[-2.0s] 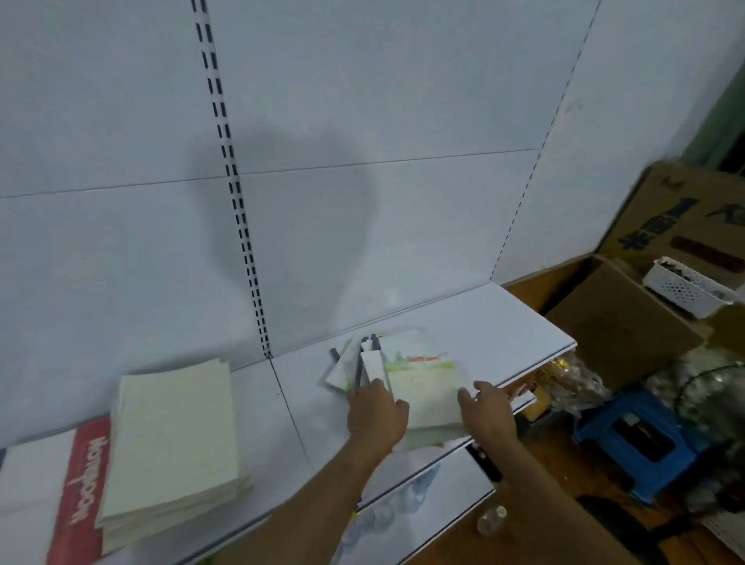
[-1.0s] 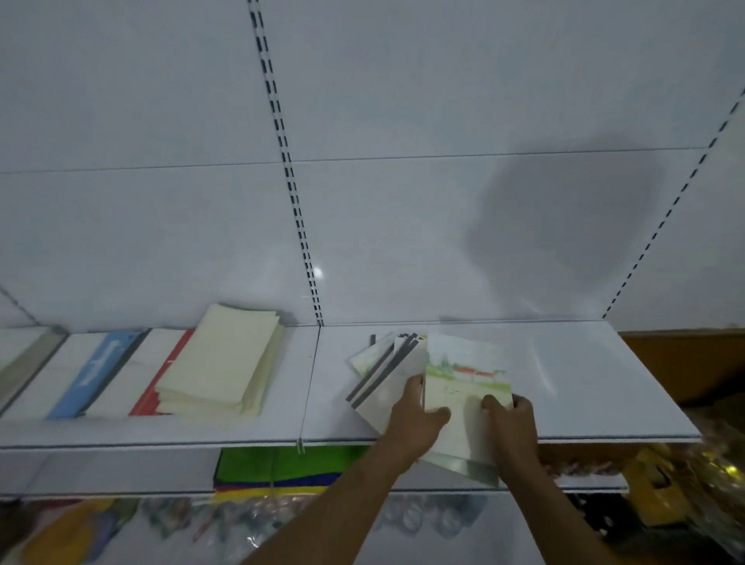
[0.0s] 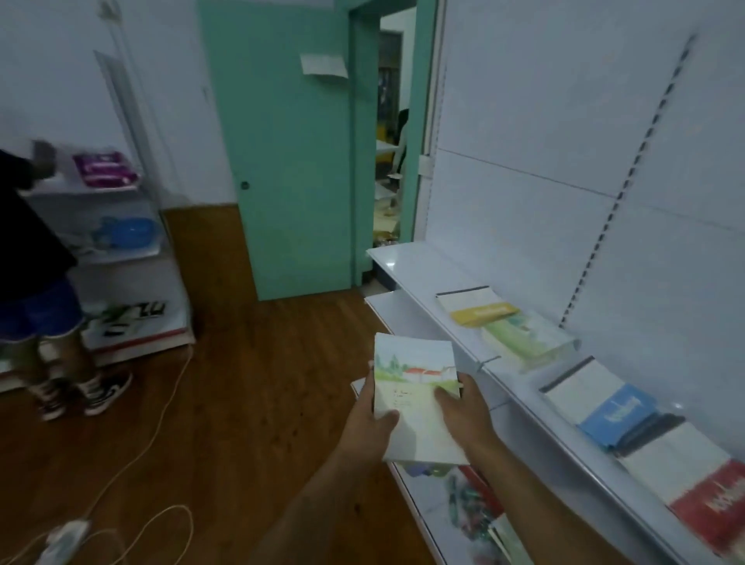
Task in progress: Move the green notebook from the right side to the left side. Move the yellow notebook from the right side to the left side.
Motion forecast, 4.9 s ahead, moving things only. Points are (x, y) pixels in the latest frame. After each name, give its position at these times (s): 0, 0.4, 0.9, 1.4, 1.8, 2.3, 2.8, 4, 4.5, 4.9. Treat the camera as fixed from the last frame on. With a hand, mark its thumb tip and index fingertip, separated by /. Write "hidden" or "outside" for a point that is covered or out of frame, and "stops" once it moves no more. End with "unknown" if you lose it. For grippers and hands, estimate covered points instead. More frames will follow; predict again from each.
green notebook with red-roofed house cover: (418, 396) (361, 333) (364, 273) (459, 277) (522, 315) (521, 326) (519, 328) hidden hidden hidden
left hand: (398, 408)/(384, 369) (349, 336)/(337, 312) (353, 273)/(345, 255) (441, 272)/(450, 257) (501, 305)/(513, 295) (507, 321)/(512, 311) (511, 319)/(524, 317) outside outside outside
right hand: (438, 388)/(444, 376) (378, 323)/(382, 316) (378, 268)/(381, 260) (472, 278)/(486, 274) (531, 320)/(543, 322) (534, 326)/(545, 325) (533, 327)/(545, 325) outside unknown

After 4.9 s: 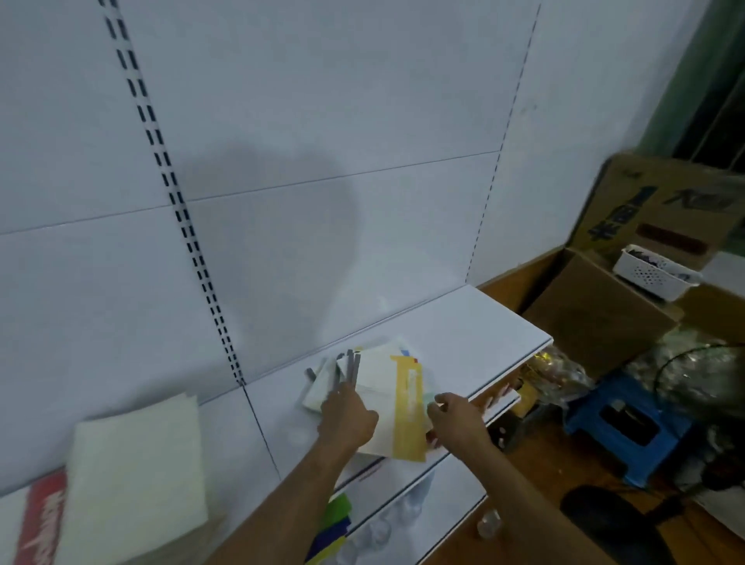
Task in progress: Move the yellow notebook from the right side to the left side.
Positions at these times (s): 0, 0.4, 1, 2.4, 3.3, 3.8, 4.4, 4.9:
white notebook with yellow stripe: (389, 404) (398, 408) outside hidden outside hidden hidden hidden
left hand: (371, 410)/(341, 382) (380, 419)/(363, 412) outside unknown
right hand: (431, 405)/(432, 404) (419, 391)/(432, 396) (91, 562)/(101, 522) unknown

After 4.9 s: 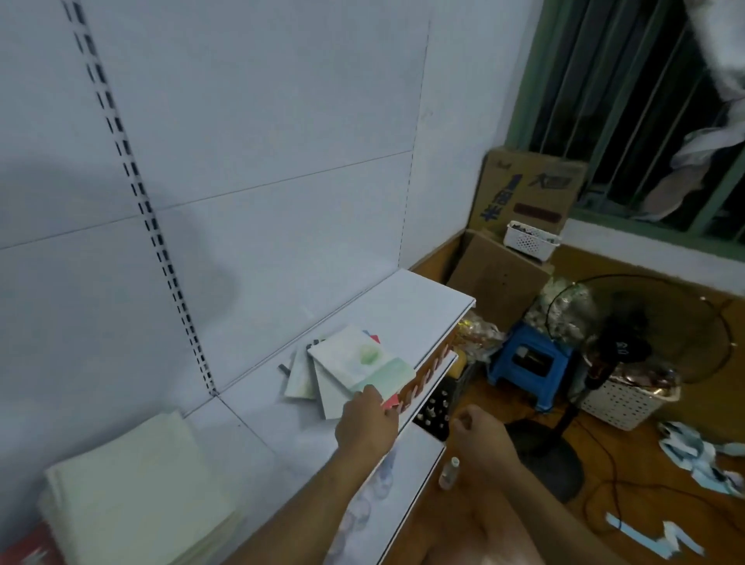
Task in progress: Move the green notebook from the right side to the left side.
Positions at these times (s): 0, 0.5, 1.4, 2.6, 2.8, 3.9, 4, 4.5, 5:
pale green notebook with round tree cover: (362, 363) (365, 363) (242, 450) hidden hidden hidden hidden hidden hidden
left hand: (391, 403)/(378, 398) (368, 379)/(341, 384) (246, 494)/(211, 483) unknown
right hand: (457, 419)/(457, 425) (390, 360)/(400, 352) (252, 433)/(261, 424) unknown

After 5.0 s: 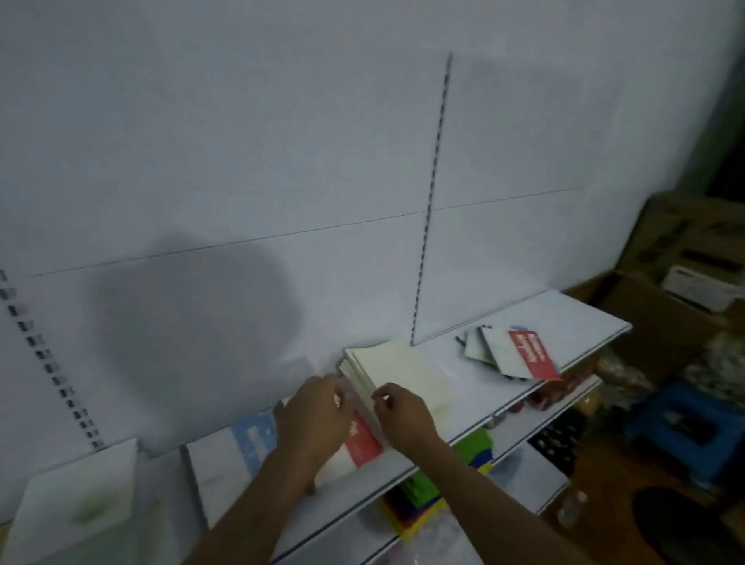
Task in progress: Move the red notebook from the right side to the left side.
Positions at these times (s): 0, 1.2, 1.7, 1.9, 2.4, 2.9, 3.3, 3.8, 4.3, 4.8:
white notebooks with red stripe: (519, 353) (519, 353) (517, 359) (518, 356) (477, 347) (254, 501) outside (148, 435) (311, 427) (323, 430)
left hand: (345, 390)/(344, 397) (526, 333)/(511, 329) (521, 359)/(503, 355) (525, 358)/(508, 355) (485, 361)/(473, 357) (276, 548)/outside outside (126, 459)/(119, 472) (286, 433)/(278, 449) (304, 435)/(284, 428)
right hand: (378, 398)/(374, 399) (581, 330)/(578, 337) (536, 344)/(545, 345) (539, 339)/(547, 337) (502, 332)/(508, 330) (284, 456)/(281, 445) outside/(94, 548) (161, 403)/(172, 392) (312, 405)/(327, 396) (337, 423)/(343, 405)

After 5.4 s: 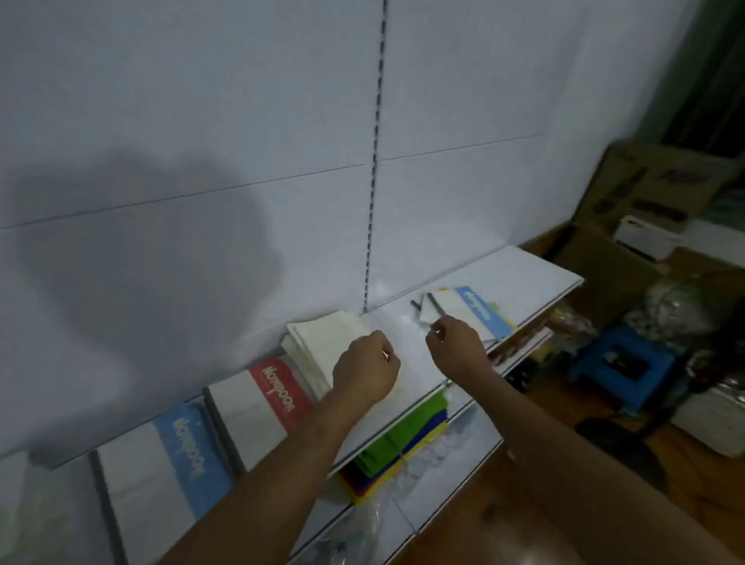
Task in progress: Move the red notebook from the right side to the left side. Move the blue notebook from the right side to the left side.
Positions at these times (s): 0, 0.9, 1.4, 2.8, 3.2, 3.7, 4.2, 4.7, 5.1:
white notebook with blue stripe: (470, 313) (470, 313) (460, 321) (299, 548) outside outside (130, 469) (161, 480) (162, 479)
left hand: (392, 350)/(389, 347) (612, 334)/(606, 338) (480, 296)/(463, 294) outside outside outside (60, 540)/(46, 526) (114, 524)/(100, 493) (113, 510)/(115, 506)
right hand: (431, 331)/(434, 332) (669, 341)/(666, 347) (521, 294)/(516, 294) (334, 491)/(316, 483) outside outside (134, 456)/(137, 437) (171, 470)/(176, 444) (177, 476)/(181, 448)

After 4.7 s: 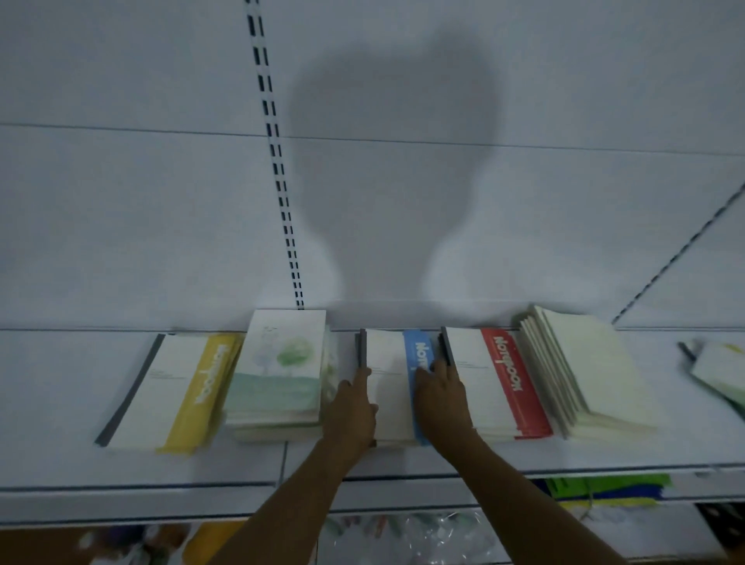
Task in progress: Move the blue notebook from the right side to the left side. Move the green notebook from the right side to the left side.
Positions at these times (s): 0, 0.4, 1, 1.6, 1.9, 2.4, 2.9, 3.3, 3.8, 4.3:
white notebook with blue stripe: (396, 384) (399, 384) (419, 375) stops
green notebook with forest and meadow cover: (722, 369) (722, 369) (722, 369) (722, 369) (722, 369) outside outside (744, 382) (571, 506) outside
left hand: (373, 399)/(367, 371) (375, 389)/(373, 386) (718, 468)/(691, 462) outside outside outside outside outside outside unknown
right hand: (415, 383)/(420, 365) (417, 390)/(421, 369) outside outside outside outside outside outside outside/(704, 492) outside

